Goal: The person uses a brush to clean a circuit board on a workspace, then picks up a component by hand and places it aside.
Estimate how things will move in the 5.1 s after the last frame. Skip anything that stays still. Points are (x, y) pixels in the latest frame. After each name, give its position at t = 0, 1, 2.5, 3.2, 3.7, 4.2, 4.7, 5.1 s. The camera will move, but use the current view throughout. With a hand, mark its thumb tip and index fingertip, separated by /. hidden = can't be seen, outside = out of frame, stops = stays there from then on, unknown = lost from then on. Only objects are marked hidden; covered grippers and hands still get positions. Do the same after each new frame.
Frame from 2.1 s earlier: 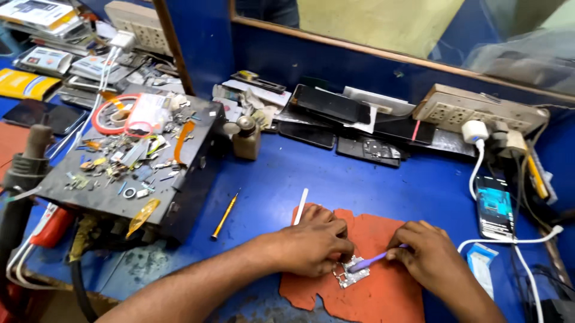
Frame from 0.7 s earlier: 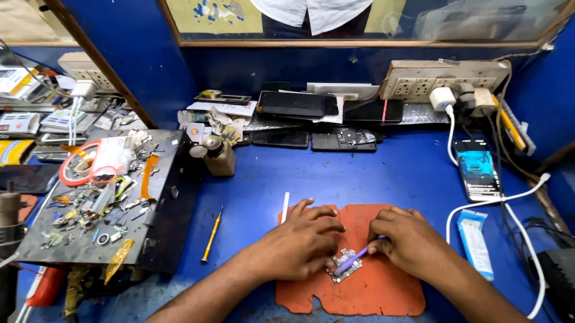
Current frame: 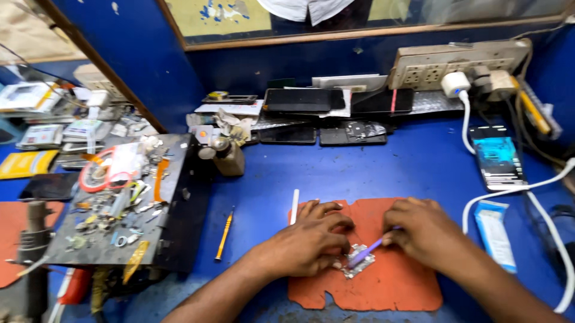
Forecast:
purple toothbrush: (369, 250) (376, 248) (373, 250) (375, 249) (376, 250) (377, 251) (387, 243) (384, 245)
small silver circuit board: (358, 261) (363, 258) (363, 258) (365, 258) stops
left hand: (338, 270)/(346, 256) (344, 268)/(349, 253) (347, 268)/(351, 253) stops
right hand: (380, 243)/(385, 233) (388, 239)/(391, 230) (386, 242)/(391, 232) (386, 242)/(391, 232) (386, 242)/(392, 233) (387, 244)/(389, 231) (396, 239)/(402, 229) (397, 240)/(402, 233)

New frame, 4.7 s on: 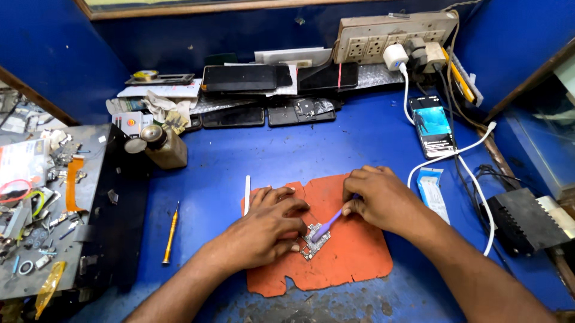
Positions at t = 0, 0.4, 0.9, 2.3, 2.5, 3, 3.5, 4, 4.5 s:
purple toothbrush: (331, 223) (328, 225) (330, 223) (335, 210) (334, 206) (357, 208) stops
left hand: (299, 252)/(302, 236) (299, 252)/(303, 236) (299, 250)/(308, 235) (296, 241)/(300, 233) (285, 232)/(298, 221) (284, 228)/(303, 214) (287, 224)/(297, 216) stops
right hand: (341, 215)/(346, 204) (342, 215)/(347, 208) (344, 217)/(349, 208) (353, 203)/(358, 194) (352, 204)/(359, 196) (372, 179)/(371, 170) (514, 72)/(510, 67) (491, 96)/(491, 84) (511, 83)/(508, 72)

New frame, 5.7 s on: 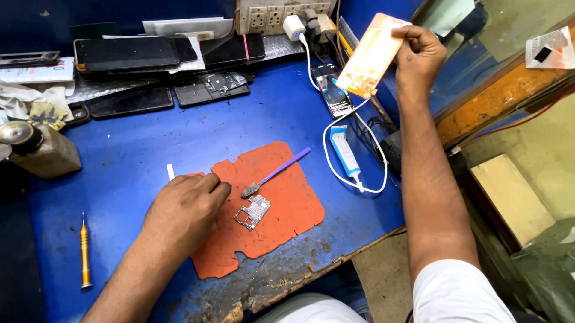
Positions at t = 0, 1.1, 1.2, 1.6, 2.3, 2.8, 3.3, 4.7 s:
copper-backed phone display panel: (373, 56) hidden hidden hidden hidden hidden hidden (212, 139)
left hand: (209, 209)/(218, 198) (211, 207)/(216, 198) (211, 207)/(216, 197) (206, 206)/(215, 197) (211, 206)/(216, 197) (210, 207)/(217, 197) (210, 207)/(216, 198) (195, 165)/(199, 156)
right hand: (397, 34)/(396, 30) (353, 29)/(356, 27) (352, 33)/(353, 32) (363, 46)/(357, 42) (343, 54)/(352, 49) (347, 48)/(355, 46) (358, 40)/(364, 39) (236, 69)/(233, 59)

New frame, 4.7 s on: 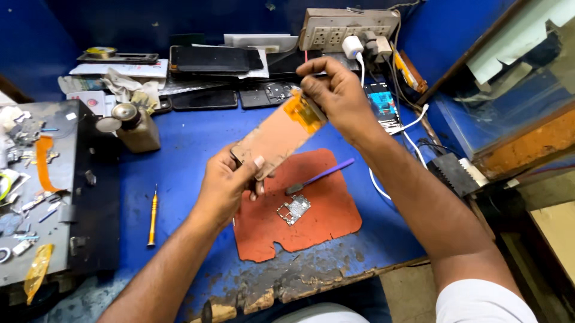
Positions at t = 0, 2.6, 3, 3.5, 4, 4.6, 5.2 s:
purple toothbrush: (321, 176) (321, 176) (321, 176) (321, 176) (321, 176) (321, 176) (291, 171)
left hand: (259, 157)/(262, 151) (268, 188)/(267, 185) (268, 184)/(264, 183) (264, 181)/(265, 172) (264, 182)/(268, 170) (259, 183)/(260, 177) (249, 183)/(251, 173)
right hand: (308, 79)/(306, 70) outside (314, 154)/(304, 147) (326, 162)/(319, 153) (318, 172)/(312, 163) (315, 181)/(304, 170) (310, 177)/(300, 166)

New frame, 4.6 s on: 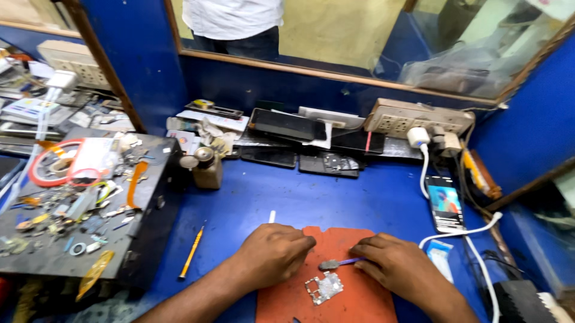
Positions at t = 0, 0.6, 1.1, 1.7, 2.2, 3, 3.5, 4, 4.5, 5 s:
purple toothbrush: (345, 262) (338, 251) (348, 246) (334, 275) (334, 275) (362, 271) (333, 279) (345, 273) (336, 278) (333, 279)
left hand: (303, 253)/(306, 249) (294, 250)/(298, 242) (307, 282)/(308, 261) (312, 293)/(321, 276) (306, 292)/(318, 278) (321, 289)/(335, 279) (308, 286)/(324, 277) (305, 288)/(325, 277) (305, 290)/(323, 281) (303, 284)/(321, 280)
right hand: (361, 268)/(351, 252) (356, 262)/(348, 247) (366, 253)/(362, 243) (365, 267)/(360, 266) (362, 264)/(359, 257) (389, 258)/(380, 256) (367, 271)/(358, 267) (376, 263)/(372, 259) (370, 270)/(356, 264) (366, 271)/(358, 268)

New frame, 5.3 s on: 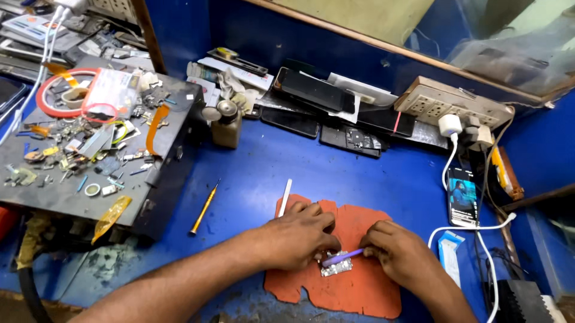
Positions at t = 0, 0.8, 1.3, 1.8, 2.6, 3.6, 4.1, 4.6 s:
right hand: (371, 253)/(368, 247) (368, 256)/(364, 246) (378, 249)/(375, 245) (371, 254)/(367, 250) (365, 258)/(366, 253) (365, 260)/(363, 250) (366, 258)/(365, 250) (376, 265)/(363, 252)

